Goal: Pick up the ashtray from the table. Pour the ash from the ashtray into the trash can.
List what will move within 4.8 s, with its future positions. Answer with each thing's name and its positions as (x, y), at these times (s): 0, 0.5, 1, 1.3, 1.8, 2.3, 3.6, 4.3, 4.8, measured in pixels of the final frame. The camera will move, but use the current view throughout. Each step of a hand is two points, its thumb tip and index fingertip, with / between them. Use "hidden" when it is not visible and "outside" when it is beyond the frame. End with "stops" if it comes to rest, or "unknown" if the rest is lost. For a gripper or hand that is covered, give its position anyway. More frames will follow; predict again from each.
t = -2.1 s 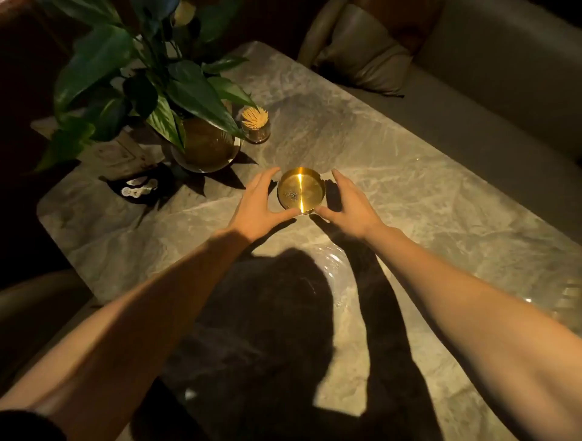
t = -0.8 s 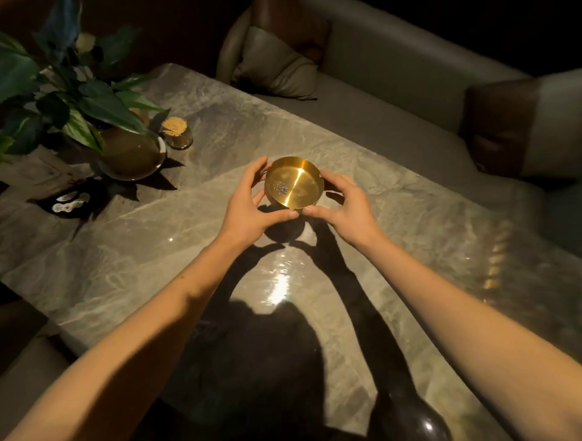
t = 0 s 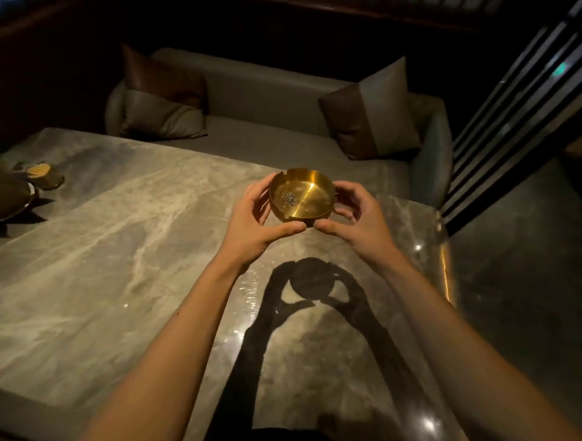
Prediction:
round gold metal ashtray: (302, 195) (406, 226) (400, 232) (442, 247) outside (569, 304) (460, 354) (445, 355) (427, 352)
left hand: (310, 231)/(288, 178) (404, 258)/(375, 204) (394, 267)/(365, 212) (439, 283)/(404, 223) outside/(538, 262) (571, 329)/(530, 285) (468, 358)/(447, 349) (444, 352)/(428, 352) (419, 343)/(419, 353)
right hand: (319, 227)/(333, 187) (421, 252)/(427, 210) (418, 262)/(433, 219) (457, 278)/(469, 234) outside outside (472, 361)/(466, 355) (455, 362)/(449, 360) (438, 359)/(435, 353)

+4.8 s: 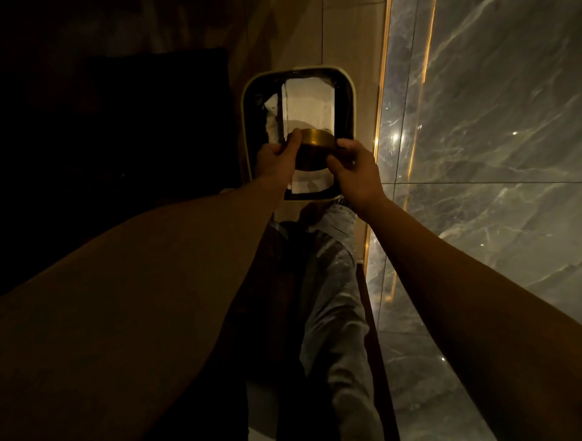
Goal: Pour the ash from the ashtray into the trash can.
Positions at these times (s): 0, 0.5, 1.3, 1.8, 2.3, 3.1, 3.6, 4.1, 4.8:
round gold metal ashtray: (314, 148) (314, 142) (315, 141) (317, 140) (313, 133) (312, 145) (303, 145) (307, 150) (320, 137)
left hand: (299, 131)/(298, 152) (306, 144)/(291, 133) (319, 174)/(294, 117) (330, 173)/(300, 116) (336, 165)/(315, 113) (331, 175)/(315, 129) (326, 174)/(305, 125) (333, 176)/(317, 129) (325, 131)/(324, 138)
right hand: (332, 158)/(336, 143) (332, 148)/(334, 130) (333, 145)/(335, 127) (331, 143)/(335, 114) (322, 138)/(325, 100) (322, 163)/(313, 127) (318, 143)/(317, 105) (313, 159)/(309, 125) (349, 111)/(333, 111)

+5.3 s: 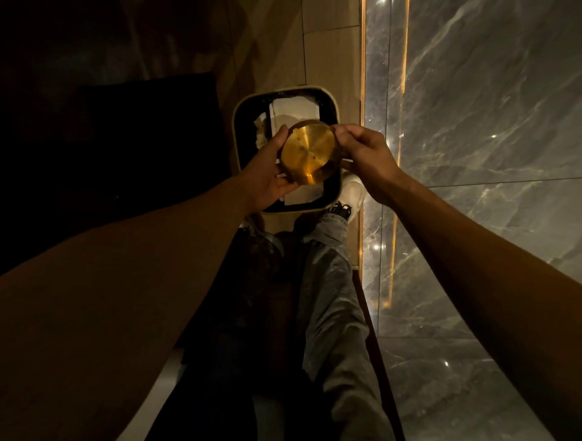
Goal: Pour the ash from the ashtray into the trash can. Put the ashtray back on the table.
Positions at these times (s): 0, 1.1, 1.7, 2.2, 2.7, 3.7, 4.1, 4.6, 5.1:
round gold metal ashtray: (310, 152) hidden hidden hidden hidden hidden outside outside outside

